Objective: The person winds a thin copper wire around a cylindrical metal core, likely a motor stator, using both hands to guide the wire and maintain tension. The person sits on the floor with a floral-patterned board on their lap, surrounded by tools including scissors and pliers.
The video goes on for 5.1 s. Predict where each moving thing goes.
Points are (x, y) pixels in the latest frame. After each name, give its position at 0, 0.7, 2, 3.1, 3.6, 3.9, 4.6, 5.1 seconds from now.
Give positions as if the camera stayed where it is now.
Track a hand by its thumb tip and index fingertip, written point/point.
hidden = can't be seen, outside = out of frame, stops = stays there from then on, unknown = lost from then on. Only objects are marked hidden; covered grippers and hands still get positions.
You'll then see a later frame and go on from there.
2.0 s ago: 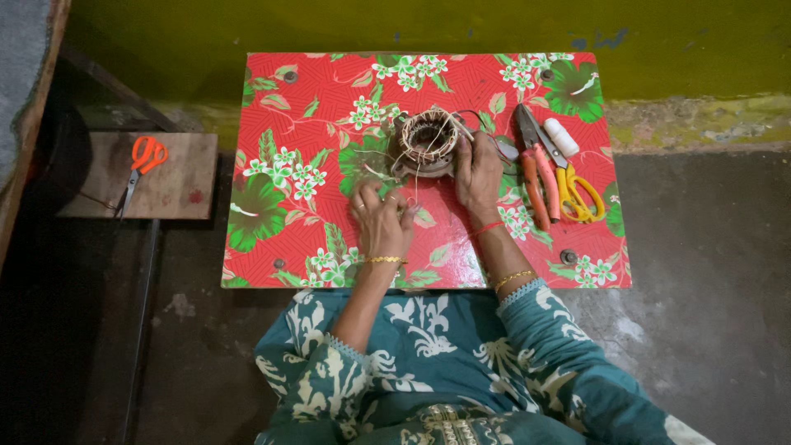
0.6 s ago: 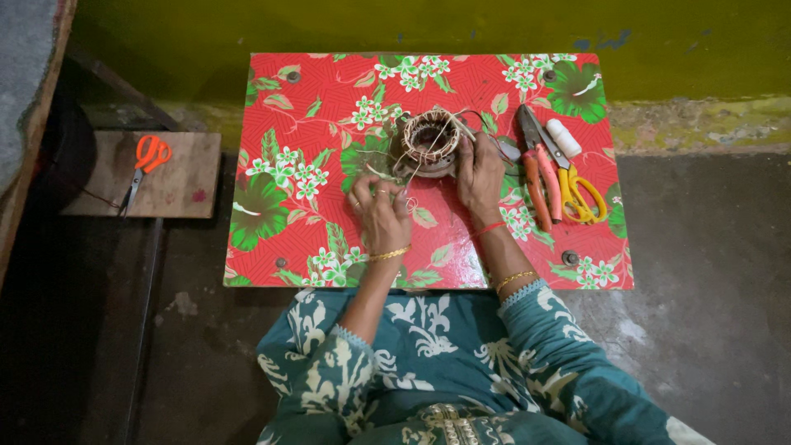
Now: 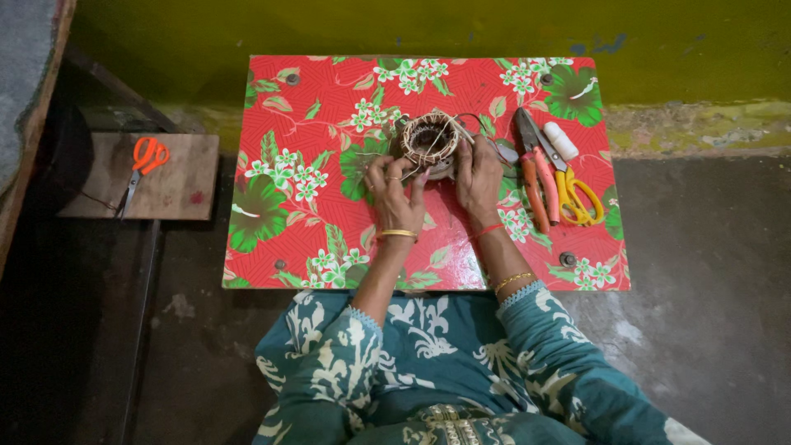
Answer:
thin pale binding thread: (412, 173) (418, 170) (420, 178) (400, 172) (404, 160) (400, 161) (405, 152) (402, 157)
left hand: (424, 174)/(408, 167) (418, 173)/(411, 178) (439, 187)/(411, 177) (406, 177)/(384, 168) (398, 161)/(398, 172) (370, 144)/(384, 154) (397, 138)/(391, 145) (396, 143)/(393, 148)
right hand: (464, 141)/(469, 152) (465, 141)/(467, 152) (465, 141)/(466, 151) (466, 141)/(467, 152) (464, 143)/(470, 138) (433, 149)/(431, 138) (431, 152)/(424, 146) (433, 152)/(427, 148)

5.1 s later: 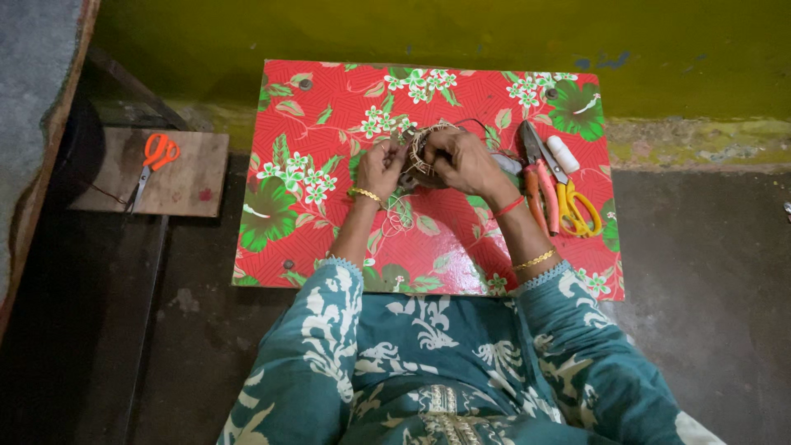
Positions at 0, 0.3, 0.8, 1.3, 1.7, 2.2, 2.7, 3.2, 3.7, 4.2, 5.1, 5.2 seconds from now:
thin pale binding thread: (409, 164) (409, 163) (410, 163) (410, 163) (416, 143) (420, 136) (419, 140) (430, 144) (453, 148) (417, 162) (416, 159) (433, 163)
right hand: (440, 162)/(434, 157) (429, 161)/(427, 146) (429, 161)/(426, 155) (429, 156)/(436, 133) (428, 162)/(425, 148) (432, 149)/(434, 121) (431, 150)/(433, 127) (461, 122)/(456, 94) (569, 71)/(570, 56) (428, 164)/(430, 157) (435, 154)/(437, 151) (450, 134)/(452, 130)

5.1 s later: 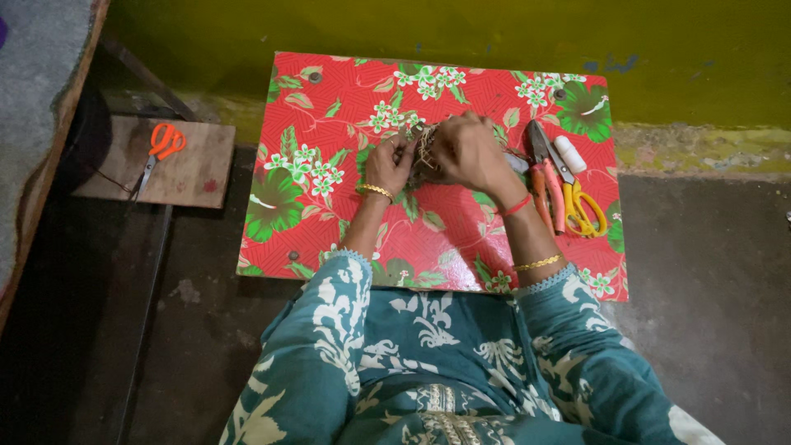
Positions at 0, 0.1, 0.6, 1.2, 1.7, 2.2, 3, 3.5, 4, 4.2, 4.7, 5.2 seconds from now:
copper-wound motor stator: (430, 152) (440, 153) (444, 151) stops
thin pale binding thread: (424, 155) (441, 159) (475, 148) (451, 148) (430, 155) (423, 155) (421, 153) (412, 149) (416, 151) (410, 160) (385, 161) (391, 173)
left hand: (413, 144)/(406, 152) (413, 144)/(406, 151) (413, 144)/(405, 153) (414, 150)/(403, 152) (422, 157)/(414, 158) (415, 153)/(413, 161) (413, 160)/(402, 147) (401, 150)/(383, 142) (418, 155)/(416, 161) (396, 161)/(396, 166) (345, 146)/(349, 154) (379, 161)/(360, 160)
right hand: (444, 150)/(446, 146) (459, 129)/(461, 126) (513, 116)/(536, 87) (490, 159)/(508, 138) (490, 155)/(505, 138) stops

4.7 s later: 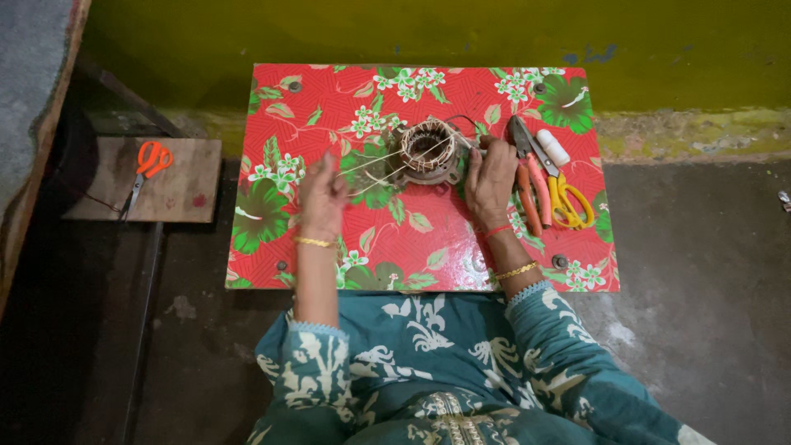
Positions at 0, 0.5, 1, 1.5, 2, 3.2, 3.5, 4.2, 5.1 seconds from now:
thin pale binding thread: (368, 164) (375, 176) (395, 162) (393, 166) (388, 160) (396, 160) (395, 161) (389, 164) (400, 152)
left hand: (326, 152)/(331, 159) (361, 165)/(343, 165) (397, 175)/(392, 165) (397, 173)/(391, 174) (379, 169)/(376, 171) (399, 170)/(392, 165) (396, 168)/(392, 168) (370, 163)/(369, 169) (393, 139)/(393, 127)
right hand: (475, 150)/(483, 140) (476, 149)/(484, 140) (475, 149)/(483, 142) (476, 147)/(482, 143) (476, 148)/(481, 144) (476, 147)/(479, 147) (476, 147)/(480, 147) (473, 148)/(479, 151) (446, 182)/(452, 182)

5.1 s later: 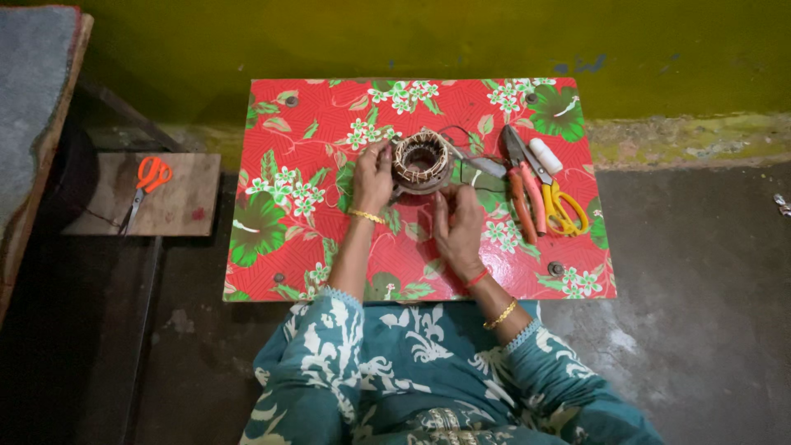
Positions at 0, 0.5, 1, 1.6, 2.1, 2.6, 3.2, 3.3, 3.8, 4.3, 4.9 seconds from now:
thin pale binding thread: (394, 164) (399, 188) (402, 189) (407, 172) stops
left hand: (387, 152)/(387, 140) (385, 169)/(381, 161) (387, 171)/(380, 173) (409, 179)/(399, 180) (408, 169)/(400, 138) stops
right hand: (439, 194)/(445, 194) (455, 166)/(458, 169) (457, 169)/(460, 161) (425, 184)/(428, 169) (425, 186)/(432, 174) (425, 188)/(430, 175) (421, 189)/(429, 176) (421, 189)/(429, 176) (419, 189)/(428, 176) (427, 182)/(428, 174) (428, 179)/(430, 174)

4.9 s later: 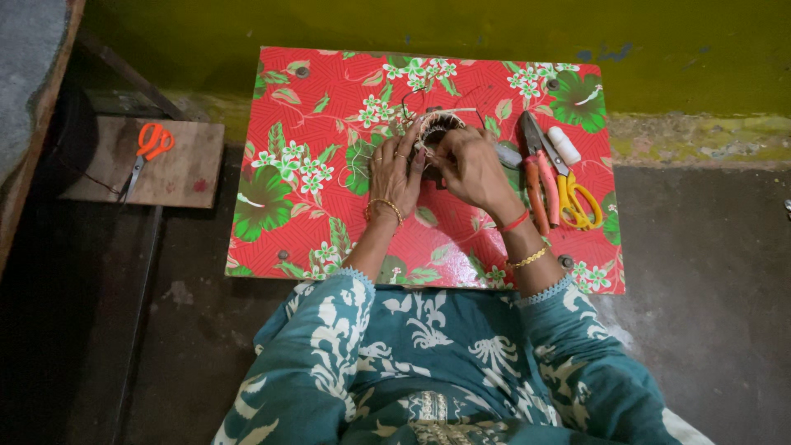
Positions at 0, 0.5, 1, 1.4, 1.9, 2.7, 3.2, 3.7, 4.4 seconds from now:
thin pale binding thread: (425, 153) (426, 154) (430, 154) (437, 153) (439, 149) (447, 150) (573, 131) (514, 181) (452, 167)
right hand: (442, 163)/(444, 157) (440, 159)/(445, 155) (445, 155)/(447, 143) (455, 126)/(463, 113) (453, 131)/(467, 108) (461, 130)/(463, 110) (767, 94)/outside (711, 110)/(742, 76) (449, 170)/(458, 172)

